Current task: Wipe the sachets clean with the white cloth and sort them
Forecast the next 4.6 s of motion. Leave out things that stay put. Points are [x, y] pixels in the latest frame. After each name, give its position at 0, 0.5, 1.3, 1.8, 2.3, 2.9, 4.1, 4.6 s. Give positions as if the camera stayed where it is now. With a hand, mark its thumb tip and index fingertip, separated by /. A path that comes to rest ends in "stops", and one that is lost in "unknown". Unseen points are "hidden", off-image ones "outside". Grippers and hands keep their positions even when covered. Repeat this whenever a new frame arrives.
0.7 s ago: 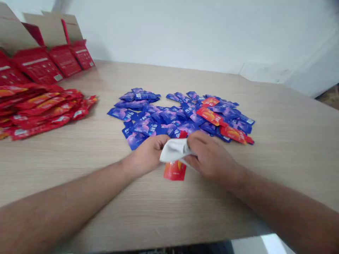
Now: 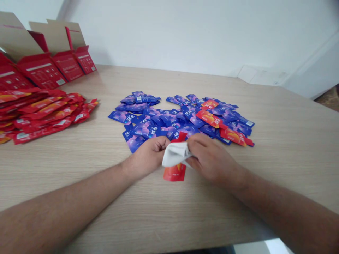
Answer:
white cloth: [176, 155] [168, 177] [173, 163] [180, 147] [169, 175] [181, 145] [184, 142] [178, 152]
red and orange sachet: [176, 167] [177, 152] [178, 148] [176, 163] [176, 151] [176, 160] [176, 159] [175, 166]
right hand: [184, 158]/[184, 156] [181, 169]/[179, 166] [183, 161]/[183, 159] [186, 153]/[188, 152] [182, 167]/[181, 164] [187, 151]/[189, 149] [187, 149]/[190, 145] [185, 157]/[188, 155]

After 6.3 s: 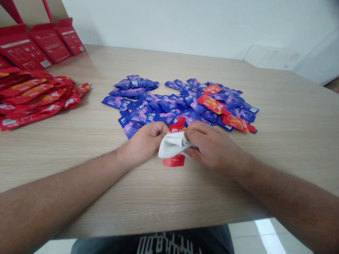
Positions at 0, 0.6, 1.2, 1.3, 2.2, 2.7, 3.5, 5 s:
white cloth: [173, 145] [172, 165] [183, 129] [175, 145] [172, 148] [200, 117] [200, 133] [168, 162]
red and orange sachet: [176, 134] [172, 135] [175, 151] [173, 160] [176, 133] [177, 145] [175, 138] [175, 137]
left hand: [174, 135]/[168, 140] [170, 127]/[163, 131] [177, 140]/[172, 142] [179, 146]/[172, 144] [177, 138]/[169, 140] [174, 131]/[170, 133] [172, 127]/[172, 132] [176, 133]/[169, 136]
right hand: [182, 149]/[183, 145] [184, 155]/[184, 154] [185, 139]/[189, 134] [184, 144]/[188, 141] [181, 150]/[184, 147] [195, 116]/[194, 109] [193, 129]/[190, 127] [182, 156]/[180, 154]

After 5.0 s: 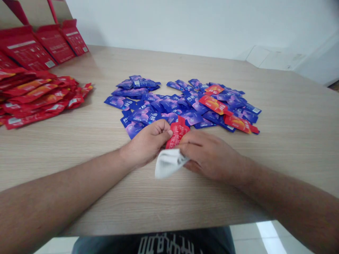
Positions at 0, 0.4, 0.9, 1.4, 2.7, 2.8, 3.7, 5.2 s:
white cloth: [169, 162] [167, 173] [174, 150] [186, 126] [181, 134] [171, 167] [171, 160] [195, 134]
red and orange sachet: [177, 137] [176, 137] [179, 133] [177, 145] [174, 151] [175, 139] [176, 137] outside
left hand: [177, 133]/[170, 135] [175, 131]/[169, 135] [179, 134]/[172, 137] [179, 135]/[171, 137] [178, 136]/[172, 138] [177, 134]/[171, 138] [178, 134]/[171, 137] outside
right hand: [183, 156]/[182, 154] [183, 161]/[180, 159] [185, 150]/[184, 147] [188, 136]/[192, 133] [185, 142]/[189, 139] [183, 157]/[183, 154] [183, 156]/[183, 152] [191, 133]/[200, 133]

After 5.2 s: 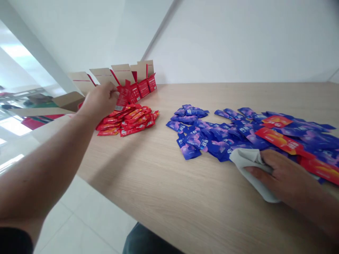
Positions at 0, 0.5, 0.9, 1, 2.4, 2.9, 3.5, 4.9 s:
white cloth: [252, 168] [250, 169] [249, 169] [247, 172] [224, 168] [231, 171] [259, 184] [235, 176]
red and orange sachet: [122, 96] [120, 104] [118, 109] stops
red and orange sachet: [278, 140] [278, 140] [278, 140] [278, 140] [285, 138] [227, 127] [229, 158] [235, 163]

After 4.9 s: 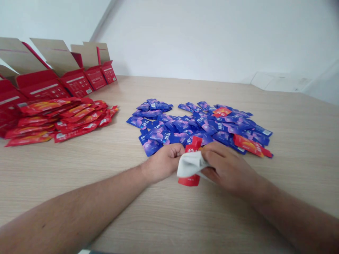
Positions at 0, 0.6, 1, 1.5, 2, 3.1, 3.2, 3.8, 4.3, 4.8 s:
white cloth: [191, 164] [186, 178] [186, 174] [200, 148] [191, 163] [190, 165] [190, 164] [190, 162] [192, 161] [203, 145]
red and orange sachet: [191, 152] [192, 153] [192, 153] [191, 166] [190, 151] [190, 151] [190, 152] [189, 150] [188, 175] [190, 167]
right hand: [200, 165]/[202, 163] [199, 168]/[201, 166] [199, 167]/[200, 166] [203, 158]/[206, 156] [200, 164]/[203, 161] [199, 165]/[203, 162] [199, 165]/[202, 162] [199, 167]/[202, 164] [199, 163]/[203, 161] [201, 153]/[208, 151]

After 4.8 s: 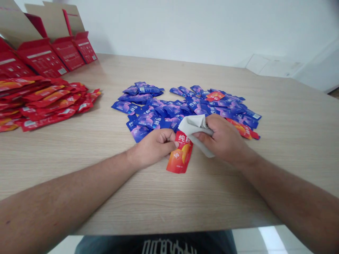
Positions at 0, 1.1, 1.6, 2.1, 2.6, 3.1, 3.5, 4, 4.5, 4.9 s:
white cloth: [195, 129] [180, 151] [189, 136] [183, 152] [185, 141] [173, 165] [190, 155] [195, 144] [194, 145] [184, 138]
red and orange sachet: [181, 151] [181, 138] [181, 151] [178, 132] [181, 157] [179, 136] [173, 132] [182, 133] [179, 140] [185, 154]
left hand: [183, 146]/[177, 148] [183, 146]/[175, 147] [182, 142]/[175, 145] [177, 131]/[170, 134] [185, 145]/[178, 146] [180, 135]/[171, 139] [170, 131]/[167, 137] [176, 145]/[184, 141] [177, 134]/[173, 139] [184, 147]/[179, 147]
right hand: [193, 137]/[199, 135] [190, 148]/[193, 146] [192, 144]/[196, 143] [190, 153]/[192, 150] [190, 145]/[194, 142] [186, 160]/[187, 158] [187, 156]/[181, 143] [188, 139]/[187, 132] [188, 140]/[186, 133] [194, 144]/[198, 142]

